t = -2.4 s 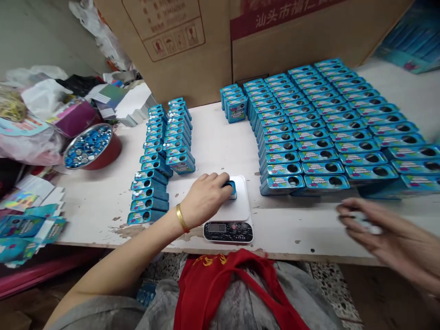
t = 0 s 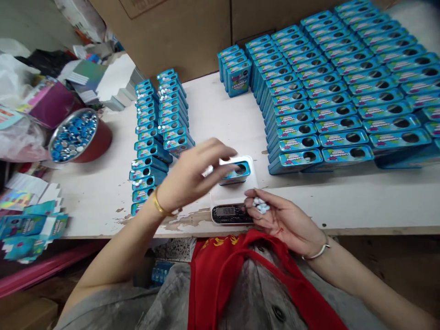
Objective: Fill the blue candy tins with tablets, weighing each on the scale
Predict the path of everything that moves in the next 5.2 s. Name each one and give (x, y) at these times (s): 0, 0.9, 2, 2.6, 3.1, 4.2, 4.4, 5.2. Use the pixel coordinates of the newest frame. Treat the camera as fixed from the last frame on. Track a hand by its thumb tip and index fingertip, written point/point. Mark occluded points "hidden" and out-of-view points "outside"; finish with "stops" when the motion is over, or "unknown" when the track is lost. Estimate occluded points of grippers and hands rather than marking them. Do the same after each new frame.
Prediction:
blue candy tin: (232, 171) (232, 171) (232, 171) (232, 171) (232, 171) (232, 171) (227, 127) (240, 84)
handful of white tablets: (261, 205) (279, 208) (270, 203) (275, 195) (300, 209) (294, 207) (290, 207) (290, 205)
left hand: (235, 171)/(240, 163) (228, 173)/(233, 164) (261, 202)/(267, 197) (245, 167)/(249, 165) (235, 188)/(235, 153) (233, 187)/(234, 154) (225, 132)/(227, 119) (208, 109)/(206, 97)
right hand: (256, 191)/(248, 192) (276, 198)/(267, 193) (270, 183)/(260, 181) (274, 181)/(258, 175) (296, 198)/(289, 192) (290, 200)/(283, 194) (284, 194)/(279, 191) (284, 196)/(277, 193)

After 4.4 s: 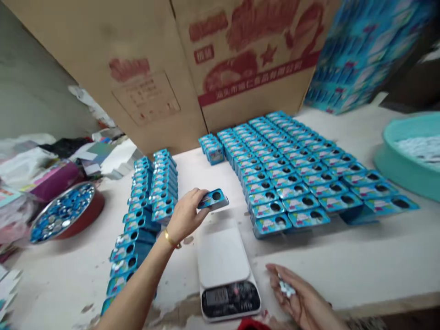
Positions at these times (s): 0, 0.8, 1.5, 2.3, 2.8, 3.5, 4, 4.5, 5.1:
blue candy tin: (213, 200) (222, 160) stops
blue candy tin: (164, 214) (164, 214) (220, 251) (222, 250) (220, 248) (219, 244) (219, 235) stops
handful of white tablets: (287, 289) (287, 285) (295, 314) (296, 313) (256, 287) (246, 265) (275, 283) (269, 311) (268, 301)
left hand: (211, 206)/(212, 195) (196, 187)/(195, 178) (225, 257)/(219, 252) (185, 253)/(184, 243) (225, 264)/(217, 235) (217, 256)/(228, 246) (204, 291)/(205, 280) outside/(227, 328) (230, 263)/(229, 258)
right hand: (277, 271)/(272, 265) (278, 273)/(271, 267) (284, 297)/(275, 292) (289, 297)/(275, 285) (254, 268)/(244, 270) (240, 246)/(237, 247) (266, 267)/(258, 263) (258, 291)/(251, 287) (261, 281)/(251, 275)

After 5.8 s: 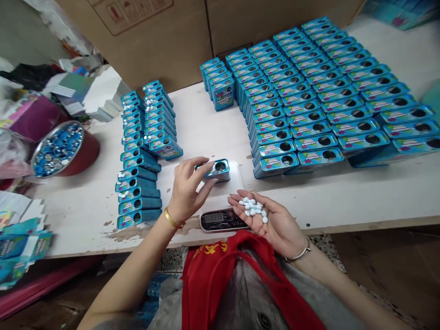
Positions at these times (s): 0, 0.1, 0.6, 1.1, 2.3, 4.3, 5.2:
blue candy tin: (166, 148) (166, 148) (166, 148) (166, 148) (166, 148) (166, 148) (217, 177)
handful of white tablets: (253, 208) (252, 208) (252, 206) (274, 205) (260, 204) hidden (279, 223)
left hand: (217, 181)/(219, 167) (231, 194)/(233, 180) (225, 179)/(224, 176) (197, 169)/(199, 165) (231, 178)/(231, 171) (210, 110)/(208, 91) (224, 182)/(219, 181)
right hand: (253, 196)/(240, 191) (251, 196)/(240, 191) (250, 195)/(237, 189) (273, 195)/(262, 186) (258, 193)/(245, 184) unknown

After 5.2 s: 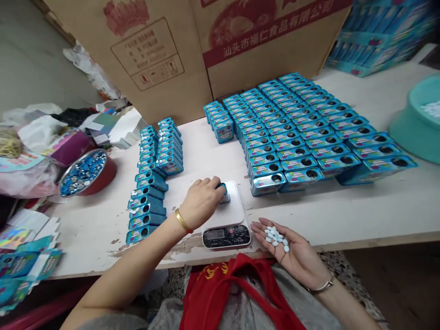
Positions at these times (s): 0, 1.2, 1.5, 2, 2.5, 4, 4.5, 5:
blue candy tin: (218, 193) (215, 194) (215, 194) (215, 194) (215, 194) (211, 161) (221, 131) (227, 136)
handful of white tablets: (276, 237) (254, 231) (247, 231) (246, 227) (260, 218) (261, 214) (264, 208) (257, 220)
left hand: (223, 197)/(219, 196) (225, 227)/(232, 221) (238, 228)/(243, 225) (236, 219)/(240, 220) (223, 201)/(215, 177) (210, 166)/(212, 155) (221, 135)/(220, 122) (172, 167)/(172, 166)
right hand: (271, 227)/(261, 219) (250, 219)/(240, 213) (243, 219)/(235, 213) (240, 213)/(234, 207) (256, 207)/(245, 200) (257, 203)/(250, 200) (259, 199)/(255, 195) (250, 211)/(244, 205)

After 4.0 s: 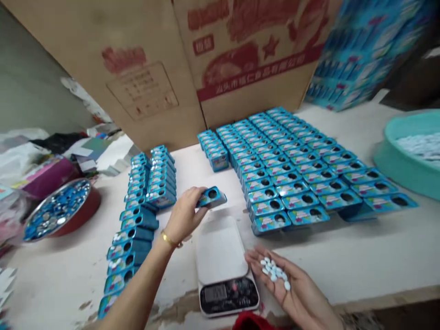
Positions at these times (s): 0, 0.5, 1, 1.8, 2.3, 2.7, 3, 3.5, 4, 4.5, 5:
blue candy tin: (210, 198) (220, 161) (226, 166) stops
blue candy tin: (161, 197) (161, 197) (161, 201) (219, 241) (219, 241) (219, 241) (219, 241) (219, 241) (219, 241) (222, 169) (230, 174)
handful of white tablets: (274, 271) (277, 263) (271, 281) (298, 324) outside (285, 310) (271, 292) (266, 303) (275, 289) (275, 265) (271, 273)
left hand: (210, 207)/(212, 195) (219, 168)/(218, 155) (167, 204)/(167, 203) (284, 316)/(279, 299) outside/(299, 325) (274, 305)/(273, 304) (225, 248)/(227, 248) (226, 283)/(217, 250) (232, 260)/(225, 229) (226, 173)/(225, 165) (174, 187)/(171, 179)
right hand: (267, 256)/(258, 250) (270, 250)/(263, 242) (261, 268)/(252, 257) (284, 290)/(276, 287) (292, 309)/(287, 297) (271, 288)/(268, 282) (262, 273)/(250, 268) (255, 281)/(245, 277) (266, 271)/(256, 266) (263, 252)/(260, 247) (259, 262)/(255, 254)

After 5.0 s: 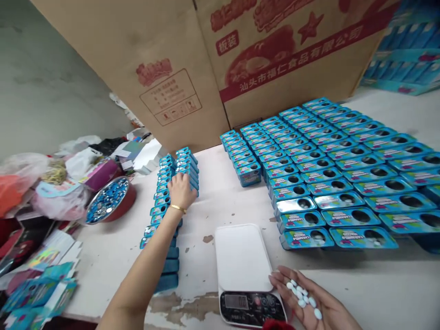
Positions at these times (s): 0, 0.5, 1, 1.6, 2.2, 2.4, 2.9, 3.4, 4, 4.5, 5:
blue candy tin: (184, 191) (230, 232) (243, 248) (243, 248) (243, 248) (243, 248) (243, 248) (243, 248) (243, 248) (243, 248) (237, 228)
handful of white tablets: (302, 296) (326, 327) outside outside outside outside (323, 317) (333, 320) (331, 320) (331, 320) (320, 317)
left hand: (197, 187)/(194, 179) (229, 239)/(223, 237) (240, 264)/(234, 240) (215, 261)/(215, 249) outside outside (233, 252)/(236, 251) (228, 254)/(226, 242) (227, 257)/(226, 235) (223, 250)/(224, 236) (238, 235)/(239, 220)
right hand: (288, 280)/(282, 269) (312, 302)/(298, 289) (330, 323)/(306, 303) (321, 313)/(297, 292) (293, 300)/(279, 300) (293, 296)/(281, 299) (317, 286)/(295, 277) (326, 291)/(310, 279) (323, 291)/(307, 280) (324, 292)/(307, 279) (308, 284)/(298, 277)

